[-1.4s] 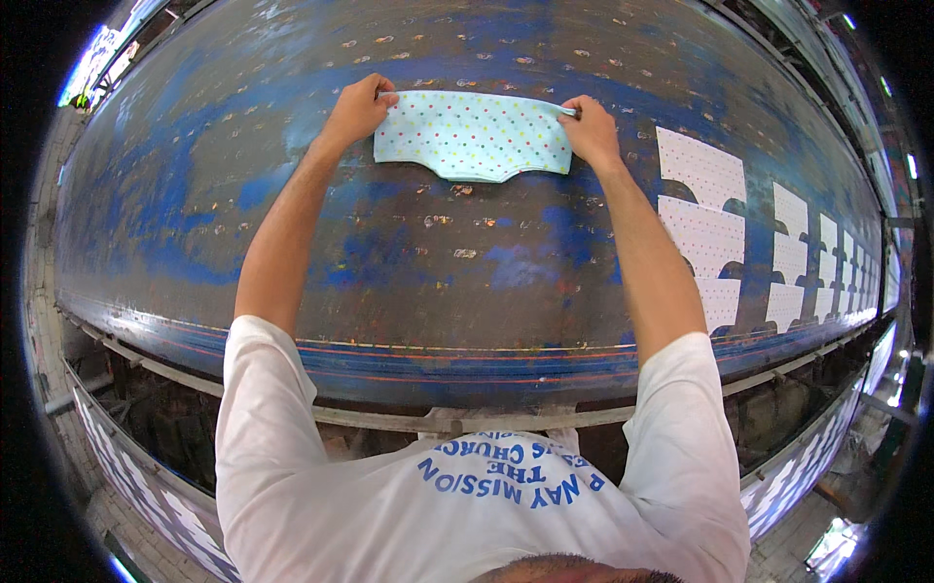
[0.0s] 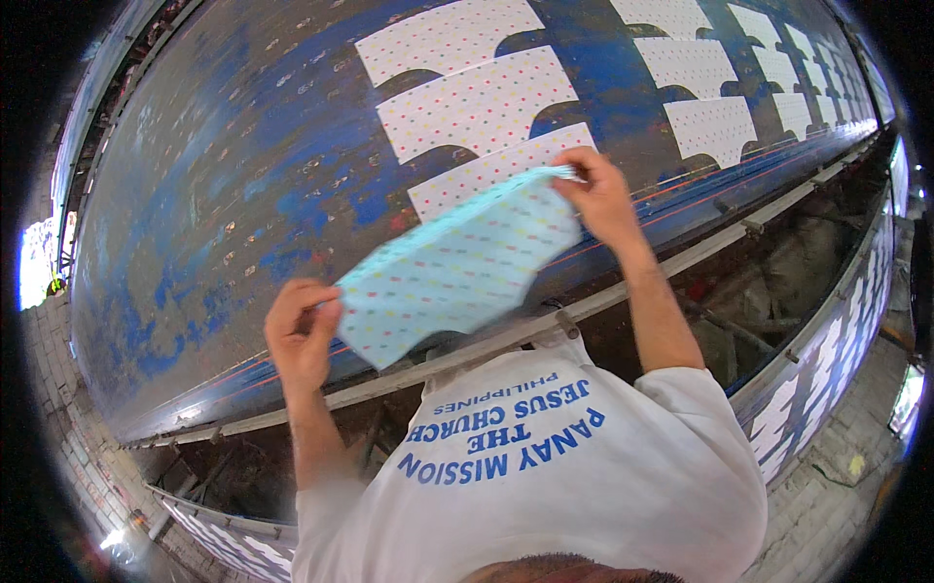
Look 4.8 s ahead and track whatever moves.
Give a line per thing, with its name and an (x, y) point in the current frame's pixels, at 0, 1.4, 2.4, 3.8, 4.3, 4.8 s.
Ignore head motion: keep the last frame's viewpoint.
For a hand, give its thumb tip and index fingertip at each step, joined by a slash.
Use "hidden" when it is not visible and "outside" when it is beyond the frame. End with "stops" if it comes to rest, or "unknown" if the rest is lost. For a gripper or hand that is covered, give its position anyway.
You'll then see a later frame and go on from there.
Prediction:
stack of light blue dotted fabric pieces: (460, 265) (512, 190) (468, 113) (442, 46) (433, 49) (574, 66)
left hand: (335, 297)/(332, 290) (430, 195)/(422, 185) (378, 118)/(365, 117) (358, 52)/(346, 52) (349, 57)/(338, 57) (533, 92)/(516, 57)
right hand: (548, 181)/(551, 163) (578, 134)/(578, 124) (541, 62)/(536, 53) (509, 1)/outside (499, 7)/(492, 2) (617, 71)/(617, 58)

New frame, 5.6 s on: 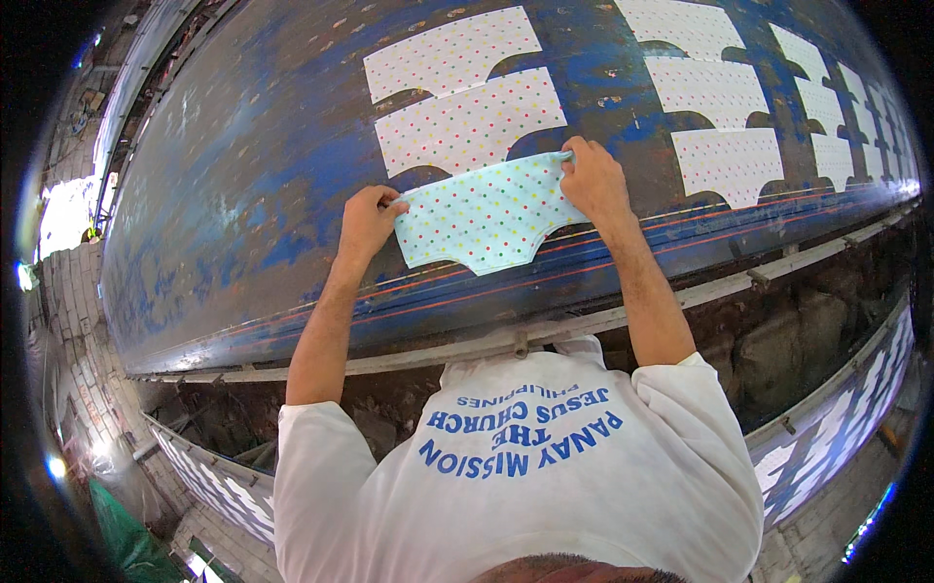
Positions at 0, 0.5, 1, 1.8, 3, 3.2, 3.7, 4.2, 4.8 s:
stack of light blue dotted fabric pieces: (486, 213) (497, 212) (478, 169) (461, 131) (456, 64) (452, 67) (518, 56) (737, 187) (711, 163)
left hand: (404, 207)/(395, 196) (415, 204)/(407, 196) (381, 159)/(377, 157) (385, 131)/(373, 125) (377, 65)/(368, 65) (376, 66)/(367, 63) (501, 93)/(499, 79) (683, 169)/(677, 162) (649, 142)/(636, 138)
right hand: (568, 167)/(569, 151) (573, 166)/(574, 152) (575, 113)/(579, 100) (531, 85)/(533, 71) (522, 25)/(523, 16) (517, 27)/(521, 17) (556, 57)/(559, 36) (774, 159)/(771, 148) (754, 140)/(753, 128)

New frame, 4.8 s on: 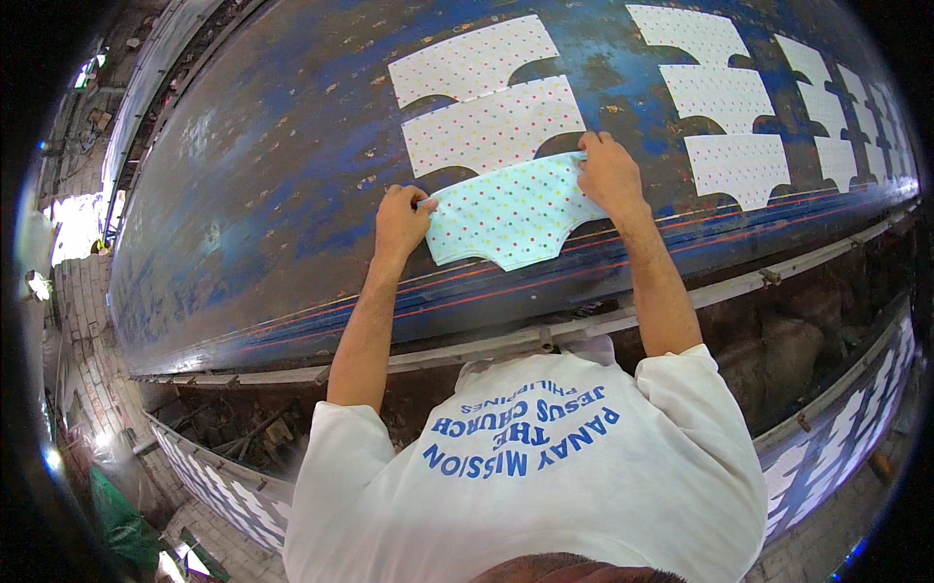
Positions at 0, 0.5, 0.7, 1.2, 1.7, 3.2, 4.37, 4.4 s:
stack of light blue dotted fabric pieces: (512, 208) (518, 217) (507, 190) (483, 136) (487, 139) (458, 76) (729, 176) (728, 176)
left hand: (432, 203)/(422, 200) (449, 212)/(447, 197) (413, 177)/(410, 161) (406, 136)/(394, 135) (410, 138)/(407, 126) (394, 75)/(385, 74) (672, 154)/(662, 144) (670, 154)/(660, 145)
right hand: (587, 167)/(587, 152) (597, 183)/(599, 167) (605, 145)/(603, 124) (553, 93)/(553, 83) (548, 97)/(546, 79) (519, 50)/(517, 34) (765, 149)/(763, 142) (763, 150)/(762, 142)

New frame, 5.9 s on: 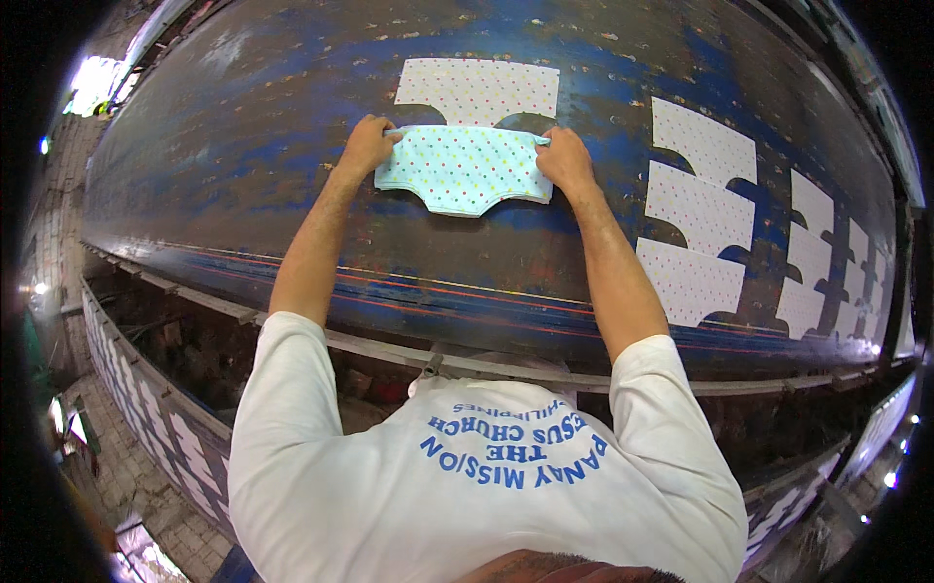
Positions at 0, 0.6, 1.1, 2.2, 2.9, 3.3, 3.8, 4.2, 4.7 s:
stack of light blue dotted fabric pieces: (464, 166) (462, 170) (468, 113) (498, 140) (680, 288) (673, 279) (678, 283) (685, 289) (690, 211)
left hand: (398, 137)/(391, 129) (400, 142)/(404, 131) (398, 77)/(400, 67) (421, 88)/(420, 84) (637, 254)/(631, 242) (625, 243)/(615, 232) (634, 247)/(632, 233) (646, 254)/(646, 245) (643, 165)/(638, 154)
right hand: (538, 149)/(546, 139) (547, 161)/(545, 149) (561, 99)/(564, 90) (576, 165)/(583, 145) (730, 280)/(734, 270) (724, 273)/(727, 261) (725, 270)/(725, 260) (732, 288)/(739, 281) (740, 207)/(743, 198)

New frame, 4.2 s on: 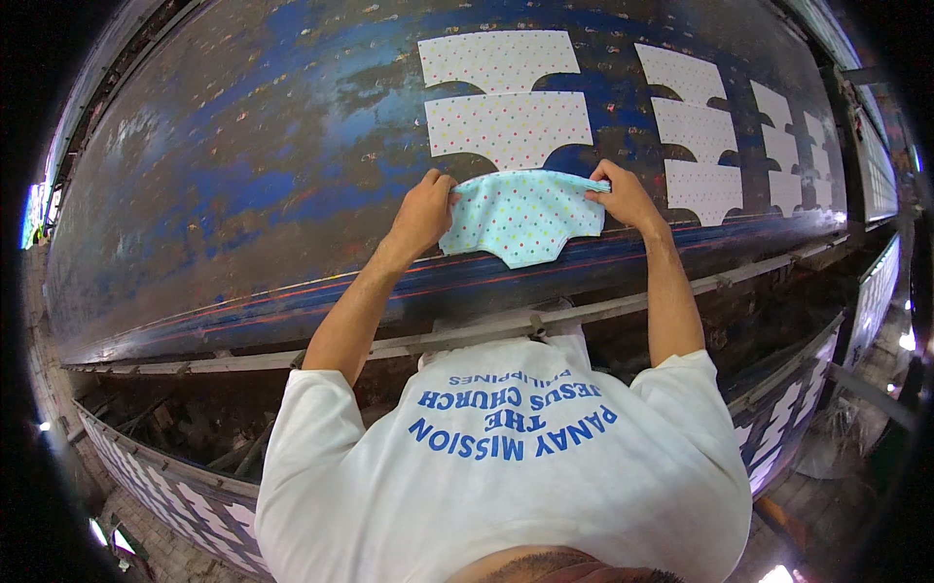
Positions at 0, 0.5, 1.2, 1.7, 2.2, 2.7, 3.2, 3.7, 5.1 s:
stack of light blue dotted fabric pieces: (522, 214) (505, 132) (494, 136) (510, 131) (491, 69) (493, 66) (660, 191) (693, 193) (680, 131)
left hand: (455, 196)/(455, 186) (431, 110)/(424, 102) (422, 115)/(409, 111) (434, 107)/(423, 102) (422, 51)/(403, 48) (444, 53)/(435, 44) (632, 182)/(629, 175) (651, 170)/(644, 159) (639, 102)/(631, 91)
right hand: (590, 194)/(598, 183) (571, 105)/(574, 94) (561, 115)/(561, 100) (577, 109)/(576, 100) (557, 41)/(559, 34) (547, 67)/(550, 57) (693, 174)/(694, 162) (727, 176)/(728, 167) (716, 117)/(715, 108)

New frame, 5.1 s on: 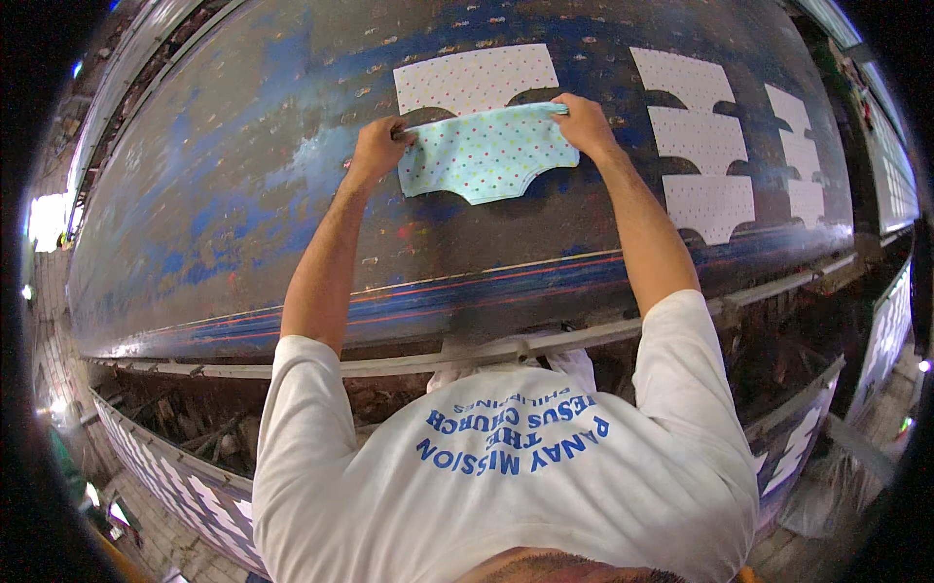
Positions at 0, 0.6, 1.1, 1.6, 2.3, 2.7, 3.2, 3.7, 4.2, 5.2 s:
stack of light blue dotted fabric pieces: (486, 152) (475, 156) (488, 155) (479, 90) (470, 90) (552, 152) (717, 226) (695, 210) (710, 216) (669, 143)
left hand: (411, 136)/(406, 126) (403, 143)/(391, 139) (416, 145)/(405, 138) (404, 75)/(393, 72) (412, 82)/(396, 76) (497, 175)/(494, 160) (671, 221)/(671, 210) (644, 190)/(634, 180) (673, 202)/(664, 187) (617, 118)/(603, 114)
right hand: (552, 115)/(555, 103) (541, 120)/(540, 109) (553, 130)/(551, 118) (553, 67)/(556, 56) (528, 75)/(524, 62) (607, 158)/(611, 138) (750, 209)/(751, 198) (729, 190)/(729, 180) (743, 208)/(747, 199) (710, 126)/(707, 117)

